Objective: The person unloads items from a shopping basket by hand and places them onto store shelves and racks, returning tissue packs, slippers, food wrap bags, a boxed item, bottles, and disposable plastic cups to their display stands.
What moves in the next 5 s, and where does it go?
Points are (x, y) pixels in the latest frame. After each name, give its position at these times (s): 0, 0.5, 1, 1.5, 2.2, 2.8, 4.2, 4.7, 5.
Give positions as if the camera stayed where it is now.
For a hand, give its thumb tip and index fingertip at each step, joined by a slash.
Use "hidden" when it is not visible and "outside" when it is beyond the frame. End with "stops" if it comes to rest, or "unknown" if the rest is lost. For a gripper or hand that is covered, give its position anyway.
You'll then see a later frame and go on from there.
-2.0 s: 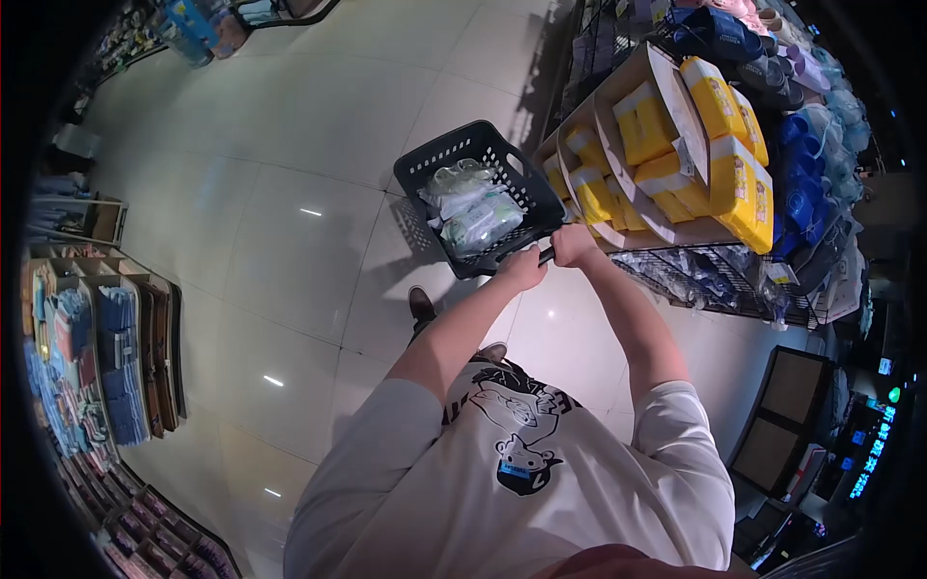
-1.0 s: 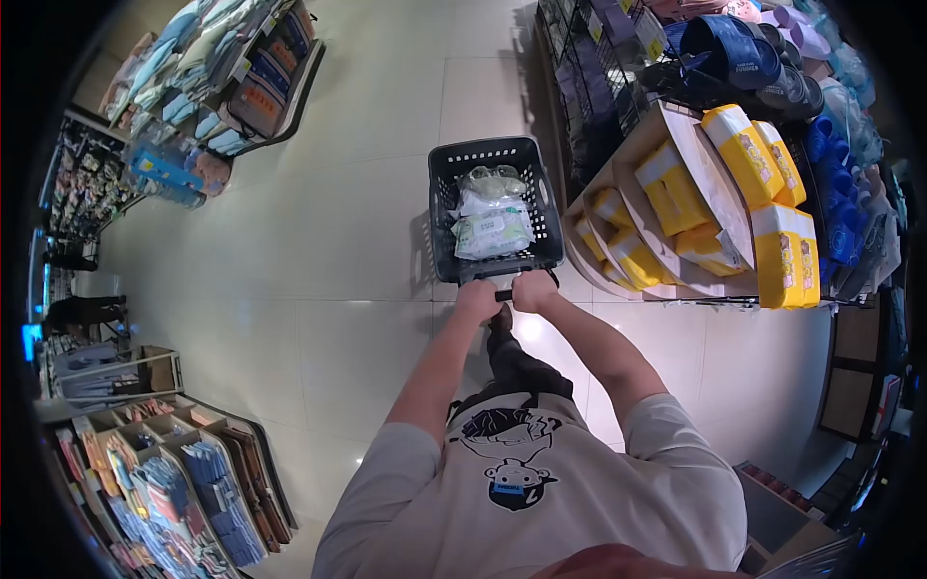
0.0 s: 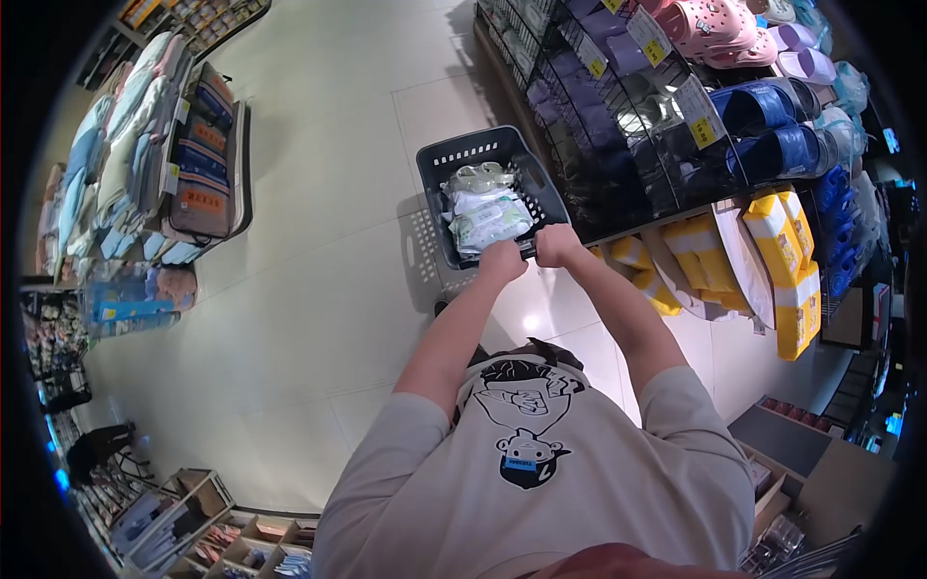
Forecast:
black wheeled shopping basket: (488, 195) (476, 148) (491, 102) (491, 68) (467, 61) (472, 79) (460, 113) stops
pale green slippers in clear bag: (479, 179) (479, 179) (479, 179) (479, 179) (479, 179) (471, 133) (508, 63) (527, 94) (560, 109)
left hand: (519, 265)/(513, 261) (499, 213)/(490, 210) (490, 156)/(480, 156) (484, 112)/(475, 115) (453, 86)/(453, 92) (470, 98)/(467, 112) (451, 5)/(462, 6) (470, 20)/(490, 17) (539, 31)/(553, 26)
right hand: (546, 254)/(548, 251) (523, 205)/(527, 205) (511, 150)/(514, 150) (504, 106)/(505, 107) (494, 89)/(499, 88) (495, 83)/(499, 79) (505, 10)/(513, 21) (505, 33)/(533, 44) (557, 67)/(575, 82)

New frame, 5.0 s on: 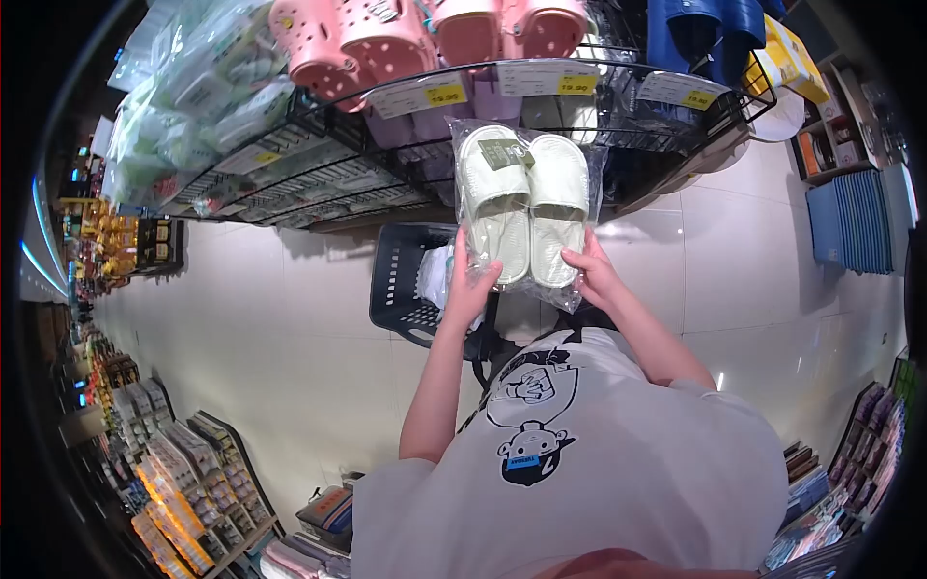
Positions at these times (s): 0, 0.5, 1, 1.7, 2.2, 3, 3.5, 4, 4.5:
black wheeled shopping basket: (427, 284) (427, 284) (427, 284) (427, 284) (427, 284) (427, 284) (449, 277) (450, 297) (432, 329)
pale green slippers in clear bag: (526, 208) (562, 136) (559, 101) (560, 92) (573, 77) (574, 99) stops
left hand: (501, 264)/(468, 224) (563, 161)/(536, 136) (555, 110)/(540, 92) (534, 108)/(526, 98) (547, 98)/(529, 87) (553, 150)/(544, 126) (502, 324)/(488, 325) (520, 316)/(513, 322) (513, 301)/(514, 305)
right hand: (563, 252)/(567, 221) (622, 147)/(627, 125) (602, 111)/(607, 102) (598, 89)/(613, 71) (614, 106)/(614, 68) (618, 126)/(620, 97) (565, 254)/(559, 248) (518, 302)/(503, 300) (510, 295)/(508, 284)

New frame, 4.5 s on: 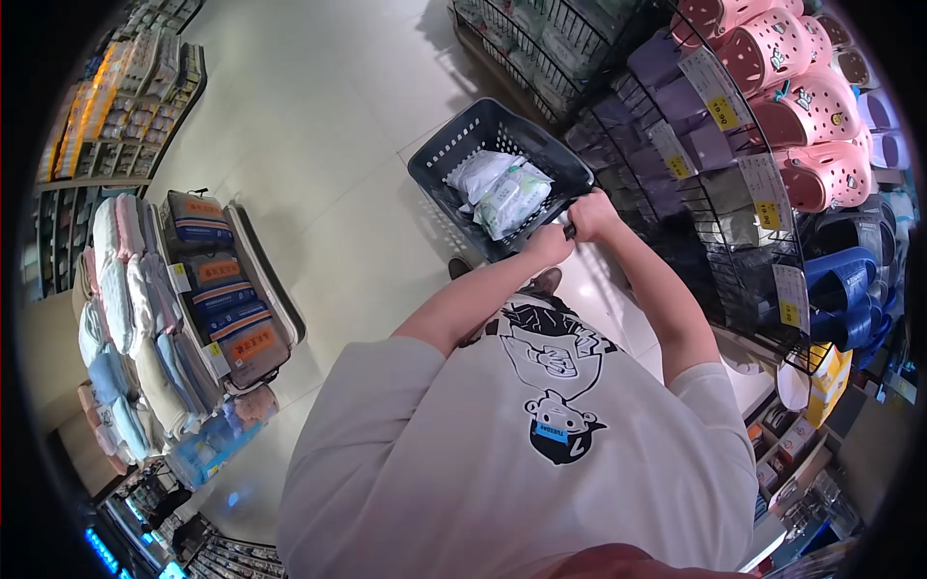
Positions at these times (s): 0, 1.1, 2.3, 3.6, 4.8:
black wheeled shopping basket: (498, 179) (381, 89) (322, 19) outside outside
green and white pack with flip lid: (513, 200) (513, 200) (513, 200) (513, 200) (365, 6)
left hand: (570, 240)/(563, 243) (452, 156)/(445, 157) (379, 72)/(380, 76) (352, 13)/(349, 23) (346, 11)/(358, 14)
right hand: (578, 234)/(585, 227) (464, 145)/(467, 143) (393, 59)/(397, 58) outside (362, 9)/(368, 8)

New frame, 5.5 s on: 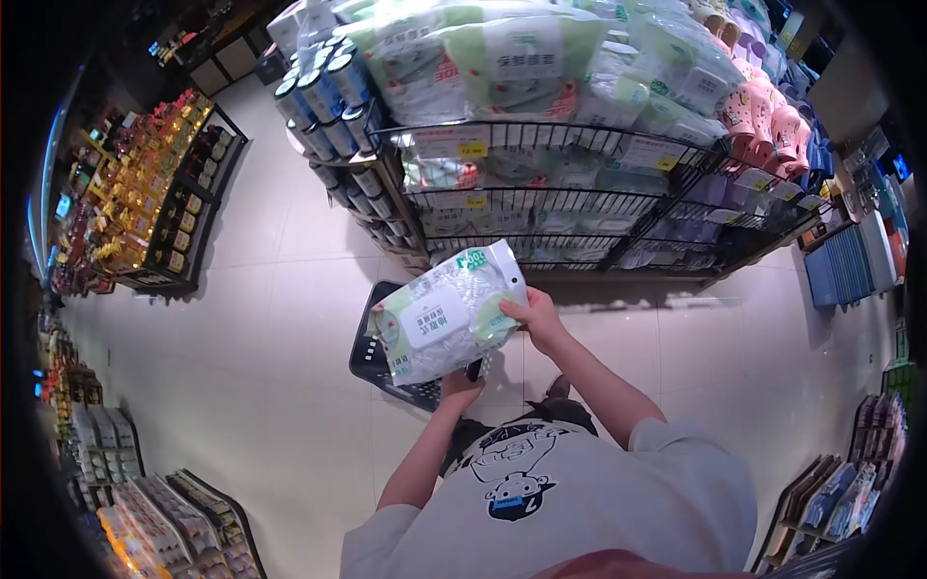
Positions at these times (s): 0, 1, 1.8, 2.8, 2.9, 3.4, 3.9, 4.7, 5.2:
black wheeled shopping basket: (406, 355) (400, 344) (400, 344) (400, 344) (400, 344) (400, 344) (400, 344) (455, 321) (415, 345)
green and white pack with flip lid: (446, 313) (681, 229) outside outside outside (606, 13) (606, 13) (606, 13) hidden
left hand: (482, 373)/(465, 359) (671, 293)/(651, 276) (622, 136)/(619, 105) (640, 77)/(611, 34) (645, 69)/(606, 26) (652, 76)/(627, 46) (580, 216)/(578, 202) (489, 367)/(471, 359) (476, 371)/(463, 365)
right hand: (501, 305)/(498, 295) (746, 237)/(731, 215) outside (610, 5)/outside (616, 16)/outside outside (881, 227)/(885, 221) (829, 243)/(828, 227) (845, 428)/(860, 406)

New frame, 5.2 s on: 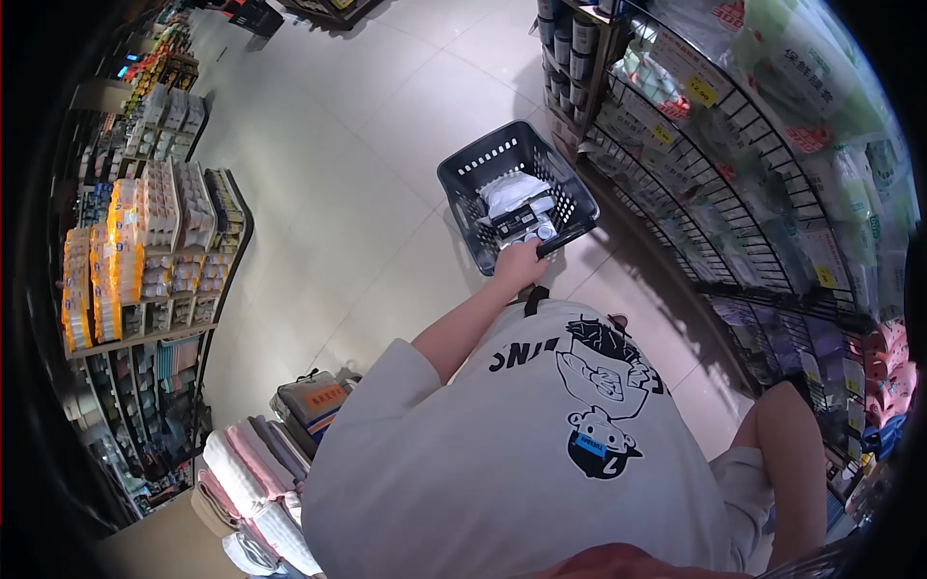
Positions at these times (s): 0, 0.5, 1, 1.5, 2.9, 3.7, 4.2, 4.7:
black wheeled shopping basket: (516, 195) (512, 188) (507, 173) (493, 152) (489, 155) (495, 148) (487, 157) (487, 157)
green and white food wrap bag: (513, 194) (513, 194) (513, 194) (513, 194) (493, 161) (464, 97) (426, 67) (561, 76)
left hand: (544, 262)/(539, 248) (529, 246)/(526, 245) (514, 217)/(507, 213) (507, 173)/(499, 173) (473, 147)/(467, 161) (412, 71)/(423, 76) (322, 30)/(347, 30) (367, 23)/(379, 27)

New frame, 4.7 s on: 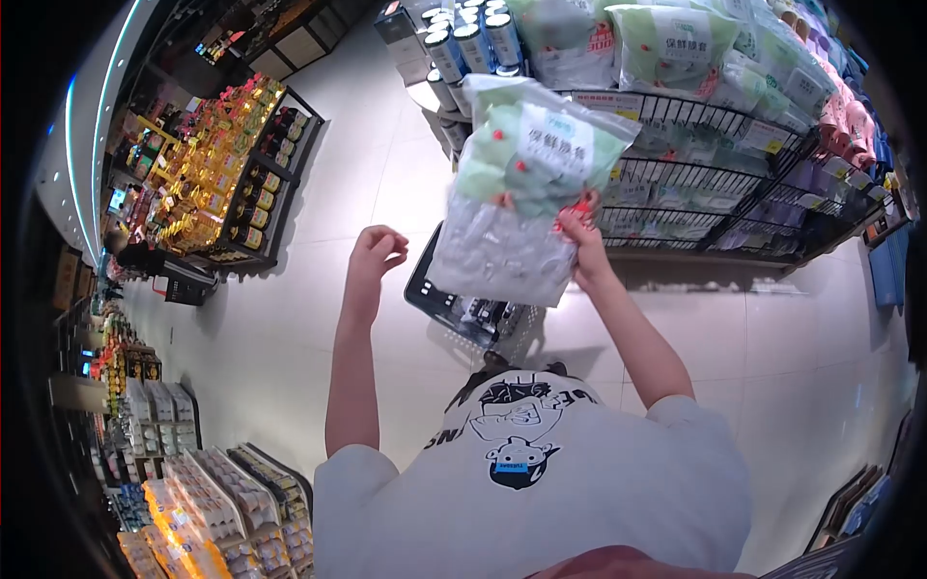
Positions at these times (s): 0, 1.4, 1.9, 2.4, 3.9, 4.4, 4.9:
black wheeled shopping basket: (466, 301) (466, 301) (466, 301) (466, 301) (467, 279) (467, 279) (449, 274)
green and white food wrap bag: (527, 188) (588, 6) (572, 11) (575, 26) (570, 35) stops
left hand: (386, 235)/(396, 234) (561, 42)/(535, 14) (565, 45)/(530, 35) (575, 33)/outside (521, 286)/(509, 286) (512, 277)/(506, 287) (496, 294)/(490, 298)
right hand: (564, 214)/(558, 211) (615, 30)/(619, 14) (632, 43)/(644, 38) (621, 54)/(628, 51) (526, 278)/(515, 268) (511, 271)/(512, 265) (498, 282)/(498, 281)

